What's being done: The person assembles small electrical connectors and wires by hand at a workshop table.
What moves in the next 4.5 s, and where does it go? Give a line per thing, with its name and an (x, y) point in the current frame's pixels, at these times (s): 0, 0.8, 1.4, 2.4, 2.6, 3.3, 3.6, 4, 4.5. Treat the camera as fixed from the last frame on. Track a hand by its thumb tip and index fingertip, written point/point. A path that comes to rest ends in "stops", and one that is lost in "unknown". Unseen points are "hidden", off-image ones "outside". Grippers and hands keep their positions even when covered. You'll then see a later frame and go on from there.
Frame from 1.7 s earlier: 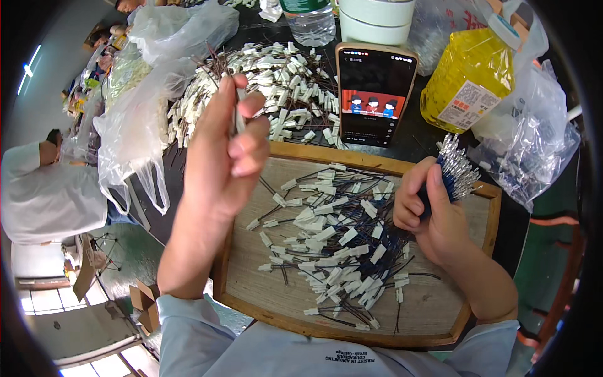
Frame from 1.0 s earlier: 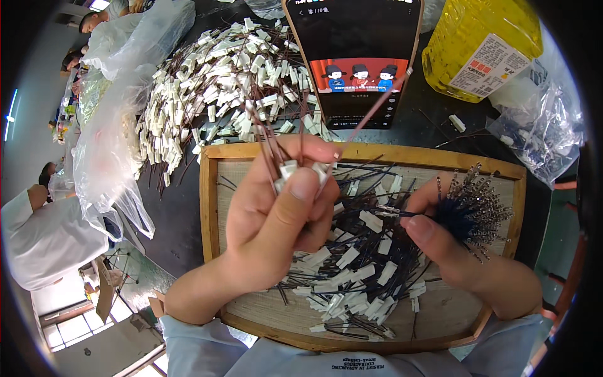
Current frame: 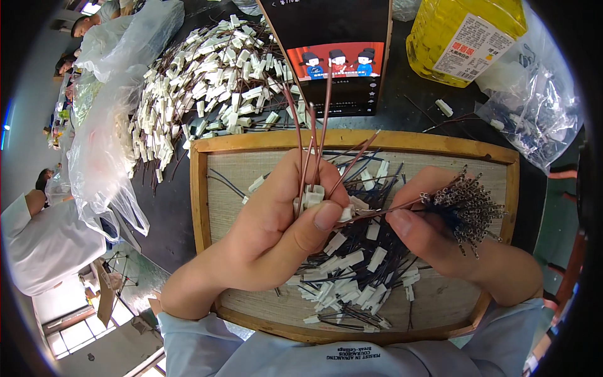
bundle of blue wires with metal terminals: (462, 211) (433, 228) (452, 199) (460, 207) (456, 215) (434, 227) (485, 204) (423, 206) (447, 208)
bunch of white connectors with brown wires: (316, 196) (328, 207) (261, 150) (332, 205) (338, 209) (353, 210) (303, 174) (261, 173) (299, 183)
left hand: (335, 214)/(329, 195) (333, 225)/(336, 202) (287, 157)/(294, 106) (331, 216)/(356, 153) (322, 218)/(343, 165) (318, 212)/(353, 163) (292, 168)/(299, 120) (249, 129)/(301, 131) (302, 183)/(328, 170)
right hand: (396, 222)/(400, 216) (379, 237)/(380, 213) (387, 213)/(387, 194) (393, 213)/(397, 194) (387, 225)/(397, 210) (379, 232)/(381, 208) (426, 188)/(416, 197) (377, 218)/(386, 198) (385, 221)/(382, 201)

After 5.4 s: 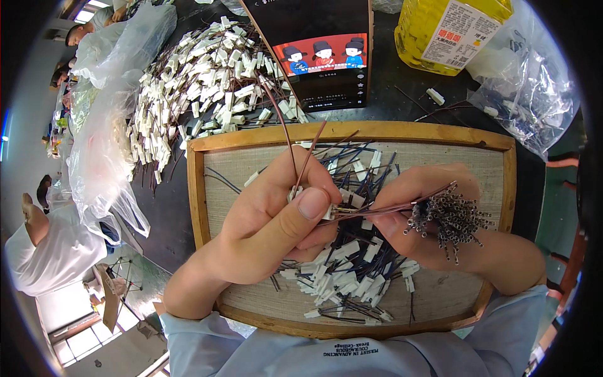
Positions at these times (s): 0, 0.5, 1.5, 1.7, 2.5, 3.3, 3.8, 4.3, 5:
bundle of blue wires with metal terminals: (448, 219) (437, 228) (466, 190) (447, 196) (438, 182) (462, 202) (438, 191) (425, 198) (420, 194)
bunch of white connectors with brown wires: (306, 198) (308, 209) (294, 169) (227, 165) (280, 168) (326, 214) (344, 226) (340, 224) (251, 181)
left hand: (315, 193)/(326, 197) (334, 212)/(338, 185) (268, 148)/(308, 144) (205, 115)/(252, 126) (264, 136)/(311, 139) (338, 247)/(316, 221) (346, 250)/(321, 228) (342, 246)/(312, 231) (246, 138)/(263, 151)
right hand: (378, 242)/(383, 206) (379, 242)/(381, 218) (390, 194)/(396, 180) (376, 220)/(379, 200) (384, 198)/(381, 182) (385, 219)/(386, 208) (372, 222)/(369, 216) (369, 230)/(368, 223) (366, 225)/(368, 198)

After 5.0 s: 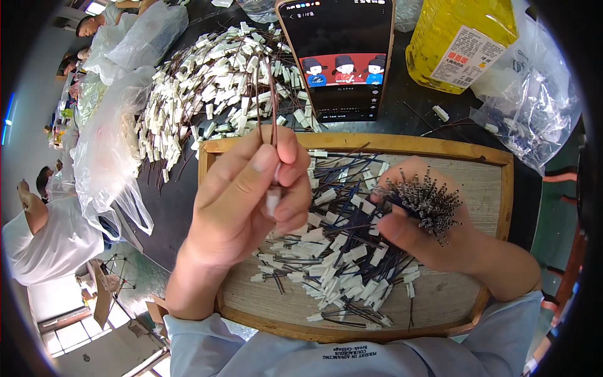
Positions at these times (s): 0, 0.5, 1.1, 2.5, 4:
bundle of blue wires with metal terminals: (424, 203) (450, 202) (446, 231) (453, 203) (434, 178)
bunch of white connectors with brown wires: (274, 184) (320, 189) (340, 210) (344, 198) (288, 181)
left hand: (273, 143)/(286, 156) (307, 170)/(337, 167) (354, 226)/(357, 208) (335, 198)/(341, 176) (305, 198)/(314, 130)
right hand: (374, 230)/(376, 205) (386, 220)/(387, 204) (379, 238)/(382, 223) (389, 212)/(395, 200) (395, 191)/(390, 176)

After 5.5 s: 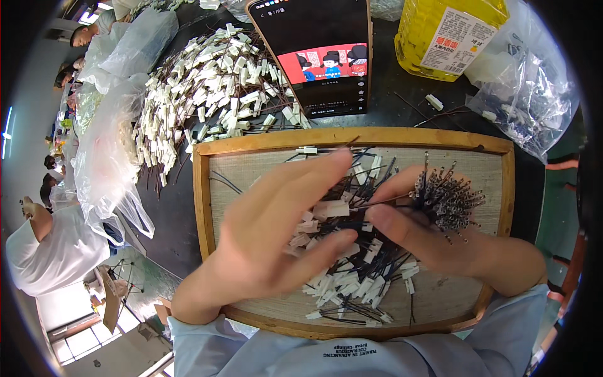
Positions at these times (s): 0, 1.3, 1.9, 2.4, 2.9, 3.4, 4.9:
bundle of blue wires with metal terminals: (441, 200) (481, 173) (459, 146) (469, 142) (465, 143) (459, 148) (452, 147)
left hand: (338, 218)/(349, 166) (248, 119)/(227, 94) (221, 114)/(224, 95) (217, 131)/(208, 124) (218, 110)/(218, 108) (239, 123)/(232, 125) (167, 112)/(177, 132)
right hand: (372, 221)/(375, 211) (435, 166)/(432, 213) (432, 126)/(424, 174) (443, 126)/(432, 174) (436, 129)/(430, 177) (425, 139)/(426, 187) (414, 146)/(420, 189)

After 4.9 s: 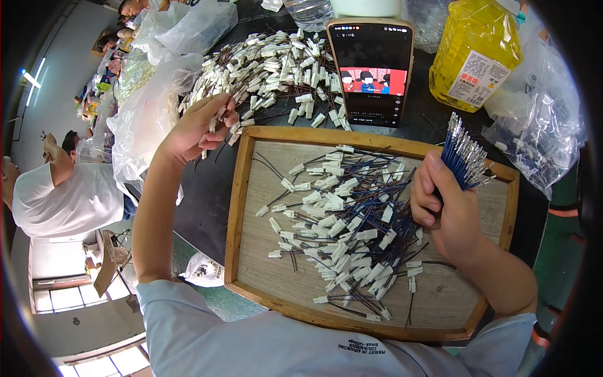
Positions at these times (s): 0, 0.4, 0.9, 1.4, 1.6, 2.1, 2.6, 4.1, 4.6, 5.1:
bunch of white connectors with brown wires: (215, 123) (210, 145) (211, 149) (211, 161) (204, 162) (227, 147) (202, 168) (201, 154) (236, 132) (223, 158)
left hand: (226, 92)/(230, 112) (210, 116)/(227, 120) (209, 126)/(220, 128) (209, 134)/(216, 143) (210, 130)/(207, 150) (231, 155)/(225, 141) (213, 174)/(206, 169) (208, 162)/(203, 163) (232, 138)/(237, 121) (220, 164)/(215, 152)

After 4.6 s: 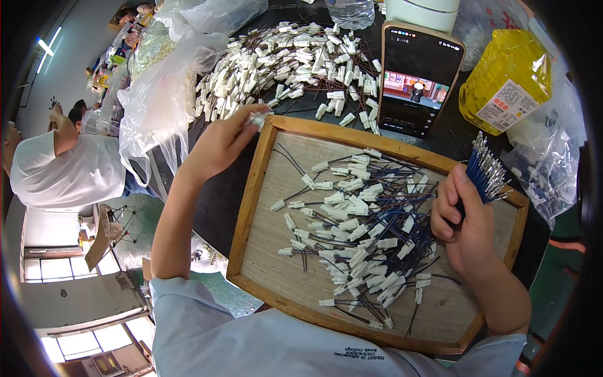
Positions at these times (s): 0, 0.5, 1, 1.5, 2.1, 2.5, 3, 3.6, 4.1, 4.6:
bunch of white connectors with brown wires: (257, 119) (239, 145) (226, 148) (240, 149) (221, 145) (205, 132) (238, 142) (218, 145) (239, 123) (239, 113)
left hand: (252, 124)/(260, 107) (234, 150)/(231, 137) (219, 131)/(224, 134) (234, 147)/(240, 135) (216, 133)/(212, 135) (190, 105)/(199, 108) (225, 114)/(235, 129) (208, 111)/(222, 113) (211, 94)/(228, 100) (215, 76)/(233, 85)

